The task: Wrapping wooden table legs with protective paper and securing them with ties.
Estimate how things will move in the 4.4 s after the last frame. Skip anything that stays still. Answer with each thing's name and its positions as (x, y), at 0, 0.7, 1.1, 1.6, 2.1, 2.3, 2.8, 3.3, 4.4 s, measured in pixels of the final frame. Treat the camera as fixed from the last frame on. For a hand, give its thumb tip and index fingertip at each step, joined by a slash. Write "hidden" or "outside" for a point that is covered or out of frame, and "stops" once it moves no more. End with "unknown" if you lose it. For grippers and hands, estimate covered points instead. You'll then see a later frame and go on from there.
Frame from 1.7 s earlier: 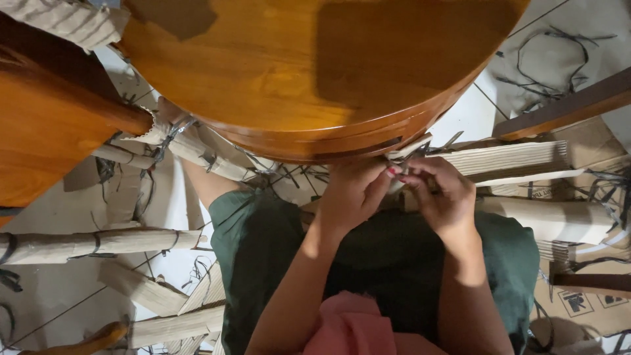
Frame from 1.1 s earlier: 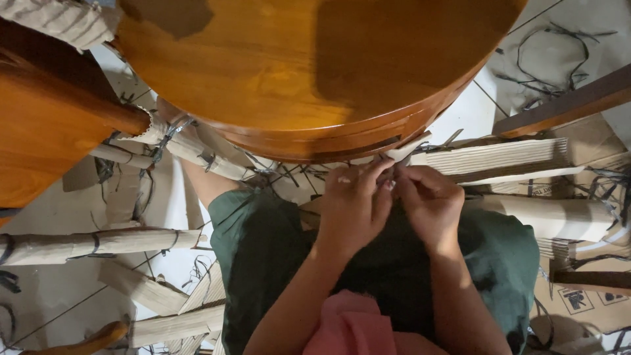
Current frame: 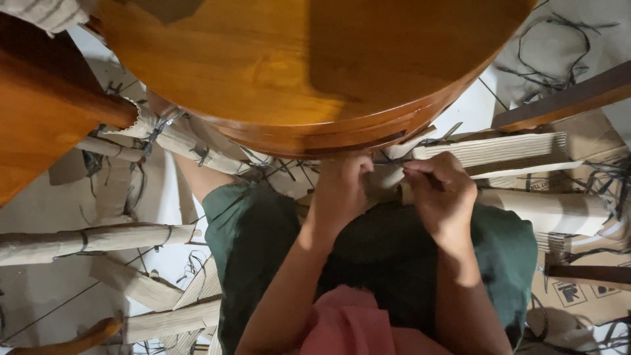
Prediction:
black plastic tie: hidden hidden hidden (331, 184) (328, 184) (331, 183) (328, 195) (351, 207) (451, 142)
left hand: (365, 169)/(369, 174) (322, 178)/(317, 178) (318, 210)/(321, 201) (330, 211)/(321, 201) (322, 190)/(318, 188) (324, 191)/(319, 187) (332, 209)/(329, 198) (342, 211)/(341, 207) (355, 155)/(362, 140)
right hand: (409, 170)/(409, 164) (375, 218)/(378, 210) (336, 191)/(339, 189) (342, 182)/(342, 181) (345, 198)/(342, 194) (347, 194)/(343, 192) (339, 200)/(337, 190) (375, 209)/(364, 203) (505, 153)/(503, 150)

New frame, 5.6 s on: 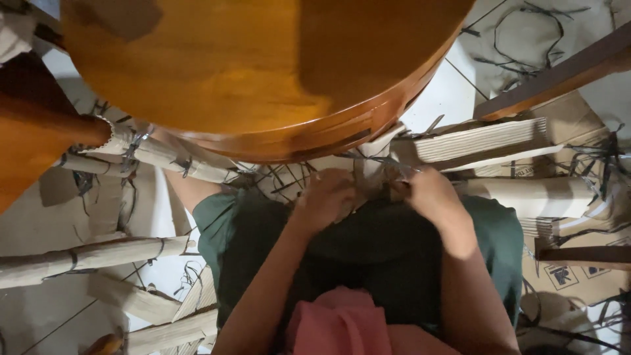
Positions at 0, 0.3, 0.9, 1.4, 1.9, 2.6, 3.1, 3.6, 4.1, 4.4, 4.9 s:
black plastic tie: (375, 183) (367, 180) (363, 166) (354, 172) (345, 171) (356, 186) (349, 184) (351, 190) (343, 200) (327, 209) (343, 178)
left hand: (352, 190)/(355, 186) (361, 182)/(373, 177) (370, 190)/(373, 182) (356, 178)/(364, 172) (348, 167)/(350, 161) (342, 182)/(348, 185) (349, 181)/(349, 175) (325, 175)/(342, 175) (361, 179)/(359, 178) stops
right hand: (398, 188)/(403, 186) (387, 203)/(386, 192) (374, 186)/(372, 178) (373, 187)/(368, 177) (372, 187)/(362, 184) (376, 191)/(372, 188) (387, 201)/(369, 198) (382, 181)/(378, 180) (383, 190)/(382, 191) (373, 204)/(367, 202) (373, 183)/(370, 180)

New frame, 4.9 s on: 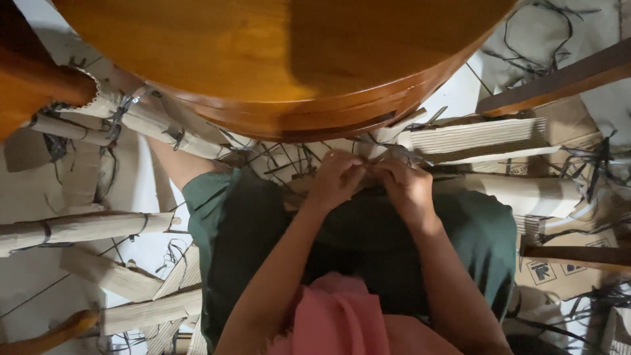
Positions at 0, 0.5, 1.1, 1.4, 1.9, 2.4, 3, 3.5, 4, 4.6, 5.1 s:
round wooden table: (291, 59) (291, 59) (291, 59) (291, 59) (291, 59) (291, 59) (290, 55) (259, 65) (262, 60) stops
black plastic tie: (369, 163) (365, 162) (360, 163) (363, 165) (369, 164) (344, 145) stops
black plastic tie: hidden hidden hidden hidden hidden hidden (312, 173) (329, 205) (340, 196) (369, 169) (401, 126)
left hand: (364, 168)/(361, 164) (360, 157)/(351, 142) (361, 170)/(346, 138) (359, 173)/(345, 148) (354, 159)/(334, 146) (344, 187)/(341, 185) (326, 199)/(323, 195) (333, 209)/(334, 206) (336, 197)/(341, 205) (316, 185)/(315, 194) (313, 162)/(315, 151)
right hand: (376, 171)/(374, 167) (377, 174)/(370, 171) (376, 173)/(368, 171) (373, 171)/(368, 170) (389, 164)/(388, 162) (357, 163)/(370, 153) (347, 146)/(359, 134) (330, 150)/(349, 135) (349, 189)/(337, 172) (416, 158)/(414, 153) (442, 123)/(439, 128)

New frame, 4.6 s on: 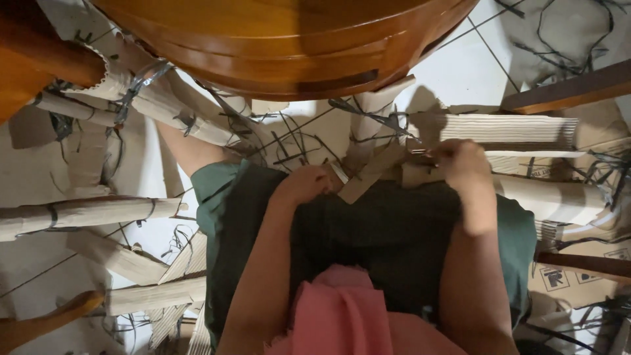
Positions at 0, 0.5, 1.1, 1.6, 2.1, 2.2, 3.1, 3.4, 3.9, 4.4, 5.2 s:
black plastic tie: (385, 166) (423, 122) (365, 145) (359, 153) (365, 165) (366, 166) (363, 168) (357, 163) (353, 159) (359, 166) (367, 161)
left hand: (329, 180)/(327, 189) (328, 157)/(329, 144) (339, 147)/(335, 128) (345, 158)/(341, 152) (357, 166)/(360, 165) (355, 163)/(361, 160) (359, 171)/(359, 169) (355, 160)/(354, 158) (350, 168)/(347, 145) (359, 167)/(359, 163) (345, 160)/(350, 157)
right hand: (435, 157)/(432, 151) (467, 121)/(463, 127) (387, 130)/(383, 129) (375, 141)/(383, 145) (379, 165)/(377, 165) (376, 171)/(375, 173) (367, 168)/(366, 167) (362, 168)/(356, 166) (361, 172)/(354, 166) (367, 170)/(361, 165) (383, 156)/(387, 156)

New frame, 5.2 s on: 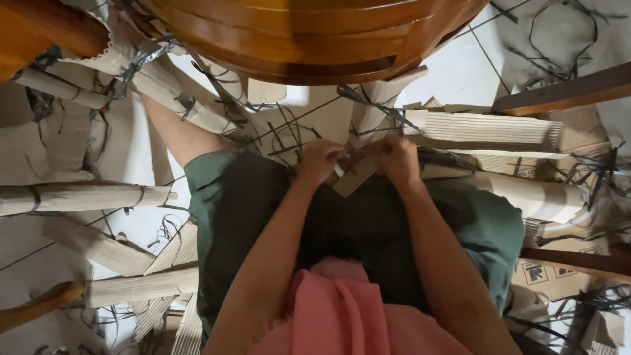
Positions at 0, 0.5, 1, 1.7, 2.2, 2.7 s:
left hand: (342, 150)/(346, 147) (351, 153)/(349, 145) (354, 148)/(350, 147) (355, 155)/(352, 152) (356, 148)/(349, 149) (355, 158)/(351, 166)
right hand: (379, 147)/(382, 147) (370, 168)/(363, 164) (355, 163)/(363, 159) (361, 158)/(360, 153) (360, 154)/(360, 151) (359, 152)/(358, 151)

